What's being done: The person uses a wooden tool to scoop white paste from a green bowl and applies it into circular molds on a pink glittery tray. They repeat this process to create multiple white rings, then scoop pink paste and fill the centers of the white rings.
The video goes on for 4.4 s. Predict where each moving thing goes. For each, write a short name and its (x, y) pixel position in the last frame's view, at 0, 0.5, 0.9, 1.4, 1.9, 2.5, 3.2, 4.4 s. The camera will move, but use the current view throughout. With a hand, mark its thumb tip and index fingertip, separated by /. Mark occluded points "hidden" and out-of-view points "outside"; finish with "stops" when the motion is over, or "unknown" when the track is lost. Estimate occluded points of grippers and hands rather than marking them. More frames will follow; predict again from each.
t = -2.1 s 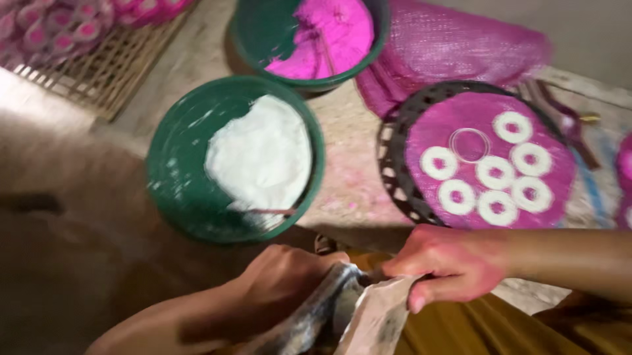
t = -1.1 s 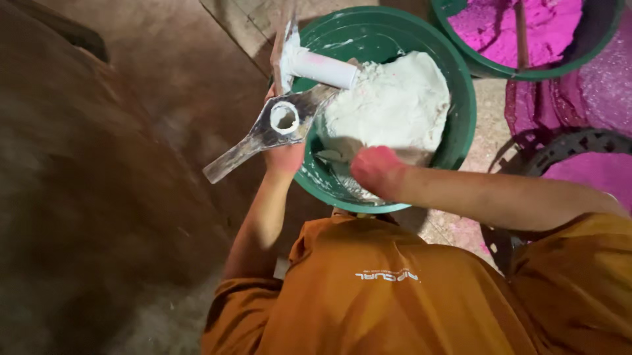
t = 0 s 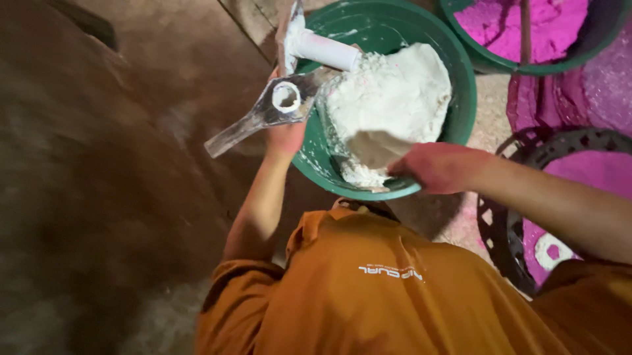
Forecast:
wooden dough press with white plunger and brass nozzle: (287, 93) (416, 122) (449, 147) (454, 136) (453, 123) (421, 78) (409, 39) outside
wooden spatula coated in white paste: (387, 176) (483, 150) (470, 163) (473, 154) (461, 143) (414, 141) (431, 139) (393, 125)
round black tray with pink glittery liner: (568, 202) (568, 202) (568, 202) (568, 202) (568, 202) (568, 202) (568, 202) outside
left hand: (313, 96)/(292, 69) (435, 140)/(436, 88) (464, 146)/(464, 124) (466, 142)/(481, 97) (446, 147)/(475, 94) (439, 90)/(429, 27) (421, 77)/(424, 57) (580, 297)/(599, 294)
right hand: (421, 183)/(402, 181) (553, 167)/(528, 153) (521, 193)/(508, 175) (533, 186)/(531, 169) (525, 162)/(526, 141) (466, 179)/(465, 145) (463, 161)/(462, 126) outside/(605, 331)

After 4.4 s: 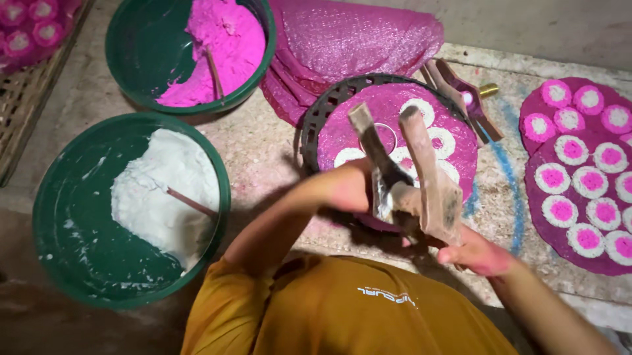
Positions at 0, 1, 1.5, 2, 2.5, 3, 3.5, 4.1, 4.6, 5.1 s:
wooden dough press with white plunger and brass nozzle: (413, 197) (413, 173) (417, 160) (385, 147) (395, 140) (398, 158) (493, 165) (502, 172) (376, 155) (338, 136)
thin white ring mold: (379, 139) (379, 139) (379, 139) (379, 139) (379, 139) (379, 139) (379, 165) (342, 151) (332, 153) (332, 153)
round black tray with pink glittery liner: (390, 148) (386, 161) stops
left hand: (382, 210)/(393, 195) (328, 153)/(327, 130) (355, 110)/(366, 92) (319, 96)/(333, 96) (333, 89)/(346, 92) (343, 104)/(351, 107) (373, 194)/(387, 145) (344, 176)/(341, 125) (309, 96)/(341, 82) (270, 98)/(283, 109)
right hand: (438, 257)/(408, 220) (459, 202)/(414, 202) (455, 168)/(438, 198) (414, 158)/(411, 185) (417, 150)/(424, 172) (422, 166)/(429, 200) (533, 197)/(482, 198) (542, 202)/(491, 201) (410, 167)/(401, 197) (359, 143)/(377, 169)

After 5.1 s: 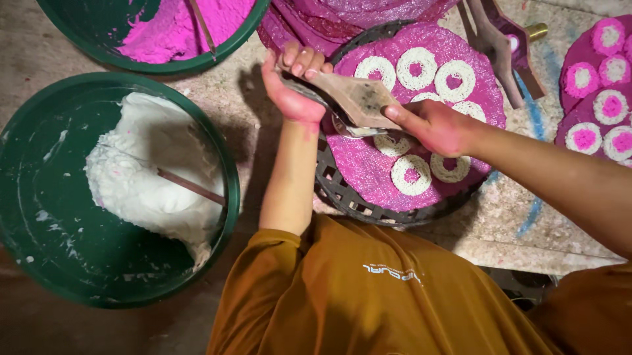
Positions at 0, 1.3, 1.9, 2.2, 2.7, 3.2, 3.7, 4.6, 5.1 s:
wooden dough press with white plunger and brass nozzle: (360, 102) (478, 72) (542, 147) (553, 165) (369, 300) outside (87, 298) (9, 310) (12, 302)
wooden spatula coated in white paste: (185, 183) (185, 183) (185, 183) (185, 183) (185, 183) (185, 183) (148, 196) (78, 221) (146, 238)
thin white ring mold: (348, 121) (352, 119) (365, 172) (372, 171) (370, 153) stops
left hand: (270, 53)/(288, 67) (361, 114)/(344, 68) (371, 196)/(372, 140) (381, 200)/(385, 144) (380, 282)/(387, 256) outside (98, 354)/(136, 300) (42, 286)/outside (39, 278)/outside
right hand: (390, 111)/(405, 137) (514, 92)/(494, 126) (578, 190)/(521, 175) (581, 213)/(528, 192) (434, 347)/(451, 282) outside (82, 215)/(20, 234) (95, 225)/(96, 211) (156, 234)/(146, 239)

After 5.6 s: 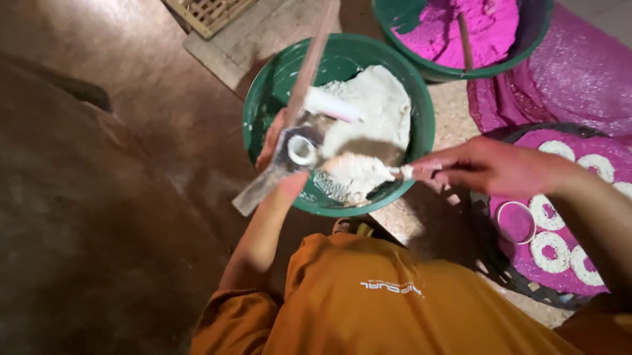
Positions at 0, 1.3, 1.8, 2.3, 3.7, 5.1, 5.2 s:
wooden dough press with white plunger and brass nozzle: (300, 143) (324, 114) (339, 100) (334, 106) (573, 238) (550, 222) (554, 226)
wooden spatula coated in white paste: (395, 173) (368, 95) (379, 122) (419, 125) (345, 155) stops
left hand: (312, 136)/(286, 111) (333, 113)/(307, 77) (351, 103)/(325, 74) (330, 147)/(332, 132) (501, 246)/(510, 217) (483, 141)/(498, 145) (487, 148)/(498, 151)
right hand: (433, 183)/(404, 171) (414, 146)/(401, 117) (401, 148)/(390, 121) (437, 132)/(426, 103) (617, 280)/outside (578, 248)/(536, 280) (581, 250)/(538, 283)

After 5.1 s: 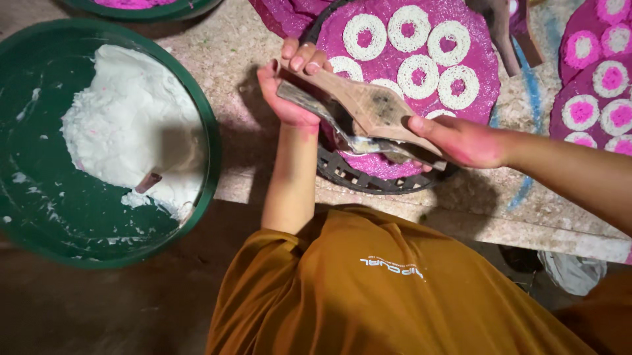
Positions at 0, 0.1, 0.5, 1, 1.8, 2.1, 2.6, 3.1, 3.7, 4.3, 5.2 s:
wooden dough press with white plunger and brass nozzle: (370, 118) (377, 120) (392, 101) (390, 120) (530, 41) outside outside stops
thin white ring mold: (352, 141) (352, 141) (352, 141) (352, 141) (319, 132) (264, 159) (268, 167) (271, 163) (274, 158) stops
pink-stained wooden dough press with brass nozzle: (509, 20) (509, 20) (509, 20) (509, 20) (509, 20) (509, 20) (509, 20) outside (420, 105) (384, 87) (363, 37)
left hand: (269, 68)/(286, 62) (283, 71)/(295, 65) (302, 40)/(314, 42) (301, 64)/(318, 60) (342, 155)/(297, 119) (294, 170)/(240, 144) (302, 181)/(267, 155) (321, 112)/(299, 75) (295, 24)/(350, 23) (290, 25)/(313, 35) outside
right hand: (419, 118)/(414, 160) (421, 120)/(415, 163) (425, 113)/(427, 134) (432, 125)/(427, 157) (519, 86)/(487, 97) outside outside (507, 53)/(529, 51) (451, 120)/(425, 154) (415, 108)/(411, 138) (397, 64)/(396, 84)

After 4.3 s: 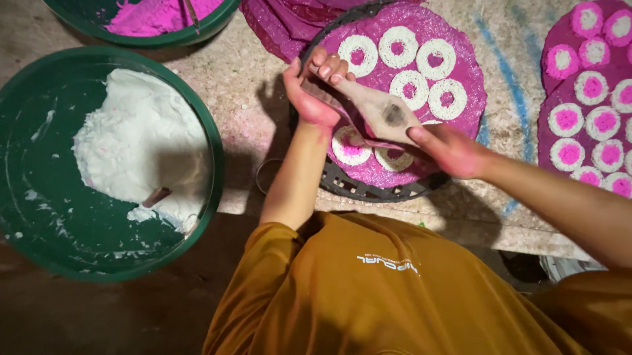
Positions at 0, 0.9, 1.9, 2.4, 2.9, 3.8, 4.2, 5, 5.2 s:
pink-stained wooden dough press with brass nozzle: (385, 116) (365, 72) (386, 34) (418, 92) (417, 106) (455, 132) (511, 121) (504, 86) (486, 82)
left hand: (293, 58)/(315, 66) (277, 15)/(296, 23) outside (340, 35)/(353, 41) (338, 30)/(355, 42) (377, 54)/(389, 68) (428, 40)/(437, 52) outside/(426, 15) (400, 2)/(410, 18)
right hand: (414, 132)/(410, 159) (395, 90)/(394, 108) (409, 56)/(408, 80) (441, 111)/(443, 133) (432, 117)/(428, 133) (464, 144)/(459, 154) (520, 136)/(509, 149) (500, 109)/(492, 132) (484, 101)/(480, 111)

